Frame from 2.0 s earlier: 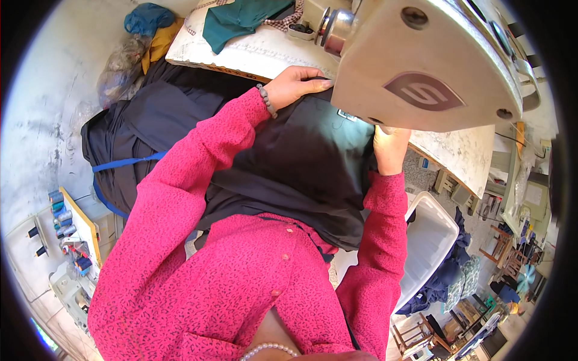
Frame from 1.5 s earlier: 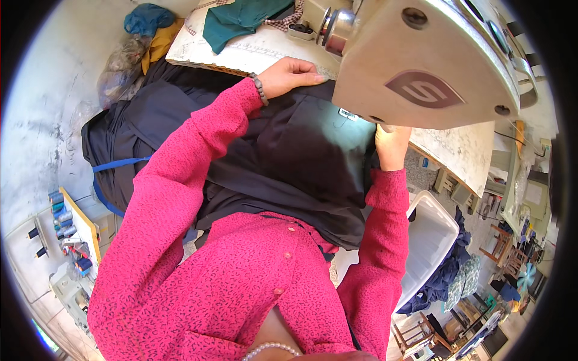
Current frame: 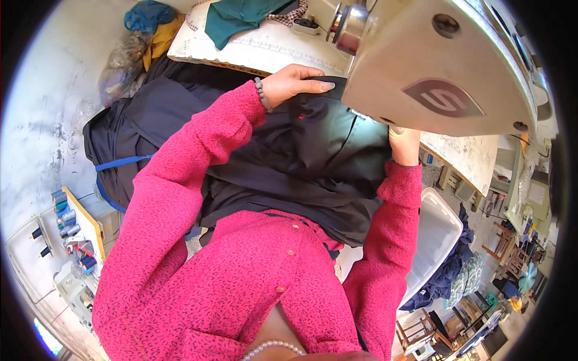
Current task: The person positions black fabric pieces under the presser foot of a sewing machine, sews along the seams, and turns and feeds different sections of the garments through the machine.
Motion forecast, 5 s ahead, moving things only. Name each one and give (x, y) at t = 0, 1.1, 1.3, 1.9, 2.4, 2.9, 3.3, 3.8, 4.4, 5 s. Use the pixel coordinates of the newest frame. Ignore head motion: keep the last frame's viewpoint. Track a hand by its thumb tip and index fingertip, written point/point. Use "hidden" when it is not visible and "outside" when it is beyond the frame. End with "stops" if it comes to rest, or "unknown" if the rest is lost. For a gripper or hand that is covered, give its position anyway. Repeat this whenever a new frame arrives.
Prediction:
black trousers: (309, 162) (305, 164) (305, 164) (316, 164) (316, 165) (316, 162) (315, 162) (335, 176) (325, 162) (333, 171)
left hand: (327, 87)/(335, 83) (329, 87)/(334, 85) (328, 87)/(333, 85) (333, 87)/(340, 84) (325, 104)/(331, 102) (334, 86)/(341, 81) (320, 72)/(315, 51) (347, 132)/(334, 85) (304, 87)/(297, 95) (349, 130)/(335, 87)
right hand: (384, 109)/(386, 101) (384, 106)/(385, 97) (384, 105)/(384, 97) (380, 134)/(377, 110) (379, 127)/(370, 112) (382, 115)/(381, 99) (405, 86)/(410, 76) (385, 119)/(384, 100) (394, 98)/(394, 89) (382, 109)/(387, 98)

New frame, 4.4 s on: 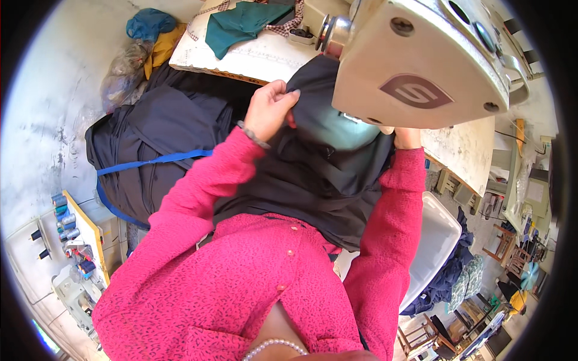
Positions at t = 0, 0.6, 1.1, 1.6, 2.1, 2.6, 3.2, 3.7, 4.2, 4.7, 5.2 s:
black trousers: (321, 167) (327, 175) (321, 174) (318, 173) (315, 173) (315, 172) (316, 172) (322, 179) (327, 167) (325, 175) (306, 180)
left hand: (299, 95)/(292, 102) (342, 135)/(328, 95) unknown
right hand: (386, 103)/(386, 95) (374, 114)/(378, 104) (382, 106)/(388, 97) (383, 102)/(390, 92) (381, 103)/(392, 92) (378, 103)/(390, 91) (373, 104)/(387, 91) (373, 101)/(385, 86) (381, 154)/(375, 134) (389, 143)/(391, 124) (380, 161)/(377, 145)

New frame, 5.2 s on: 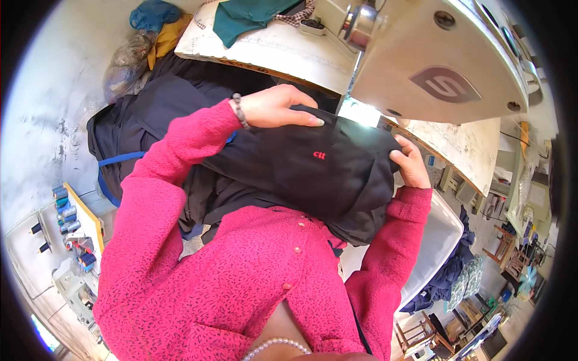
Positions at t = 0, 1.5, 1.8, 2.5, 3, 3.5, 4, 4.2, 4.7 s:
black trousers: (316, 171) (317, 169) (317, 168) (321, 168) (324, 169) (322, 160) stops
left hand: (320, 124)/(309, 121) (343, 102)/(333, 107) (340, 101)/(329, 108) (335, 101)/(319, 111) (338, 124)/(342, 118) (350, 85)/(348, 79) (347, 90)/(348, 84) stops
right hand: (390, 154)/(387, 139) (382, 125)/(380, 116) (379, 124)/(380, 117) (379, 129)/(378, 120) (373, 146)/(367, 127) (395, 107)/(392, 101) (392, 116)/(389, 104) (393, 115)/(388, 103) (393, 111)/(387, 101)

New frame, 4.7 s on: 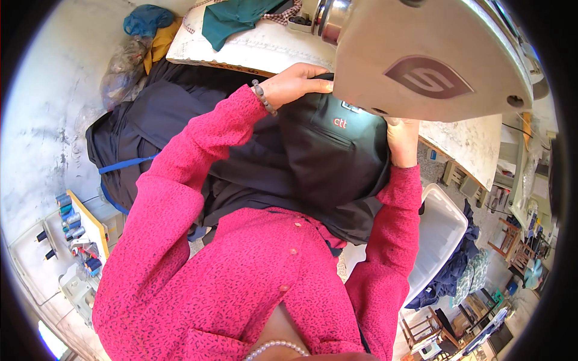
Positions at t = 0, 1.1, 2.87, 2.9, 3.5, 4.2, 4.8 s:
left hand: (334, 86)/(340, 79) (295, 99)/(291, 110) (323, 127)/(322, 125) (326, 125)/(325, 122) (332, 100)/(320, 109) (329, 101)/(317, 111) (325, 100)/(311, 110)
right hand: (387, 107)/(381, 97) (388, 106)/(382, 95) (369, 136)/(369, 134) (369, 134)/(368, 130) (375, 126)/(374, 118) stops

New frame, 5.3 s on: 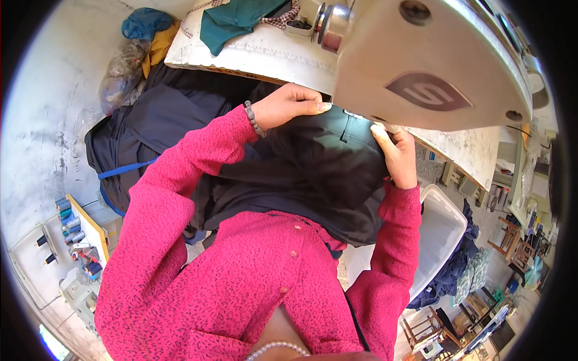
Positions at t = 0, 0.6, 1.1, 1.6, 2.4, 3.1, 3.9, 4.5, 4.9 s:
black trousers: (312, 172) (312, 192) (311, 213) (307, 210) (306, 197) (313, 166) (313, 179) stops
left hand: (325, 107)/(306, 115) (310, 169)/(308, 152) (291, 194)/(297, 189) (300, 193)/(314, 177) (305, 179)/(306, 162) (327, 80)/(322, 73) (330, 145)/(336, 119) (335, 134)/(337, 93) (336, 133)/(337, 93)
right hand: (373, 132)/(373, 130) (352, 175)/(363, 162) (319, 197)/(325, 176) (327, 202)/(331, 190) (347, 189)/(362, 181) (376, 111)/(379, 97) (368, 111)/(371, 102) (369, 111)/(374, 100) (370, 111)/(375, 97)

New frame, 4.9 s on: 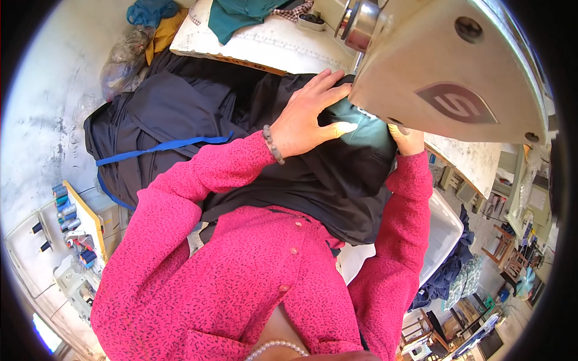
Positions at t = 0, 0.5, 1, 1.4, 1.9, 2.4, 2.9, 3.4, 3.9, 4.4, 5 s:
black trousers: (318, 171) (321, 172) (321, 170) (317, 161) (298, 157) (319, 193) (314, 173) stops
left hand: (345, 131)/(349, 91) (341, 131)/(346, 87) (342, 128)/(344, 85) (297, 85)/(296, 84) (241, 78)/(230, 87) (304, 165)/(303, 155) (328, 111)/(328, 108) (336, 100)/(323, 104) (335, 102)/(322, 106) (332, 99)/(320, 107) (332, 102)/(322, 113)
right hand: (379, 111)/(386, 97) (377, 114)/(381, 101) (377, 115)/(381, 102) (373, 113)/(383, 97) (384, 121)/(387, 114) (359, 193)/(376, 176) (377, 135)/(379, 134) (381, 126)/(382, 120) (379, 127)/(381, 119) (381, 125)/(382, 117) (381, 127)/(380, 122)

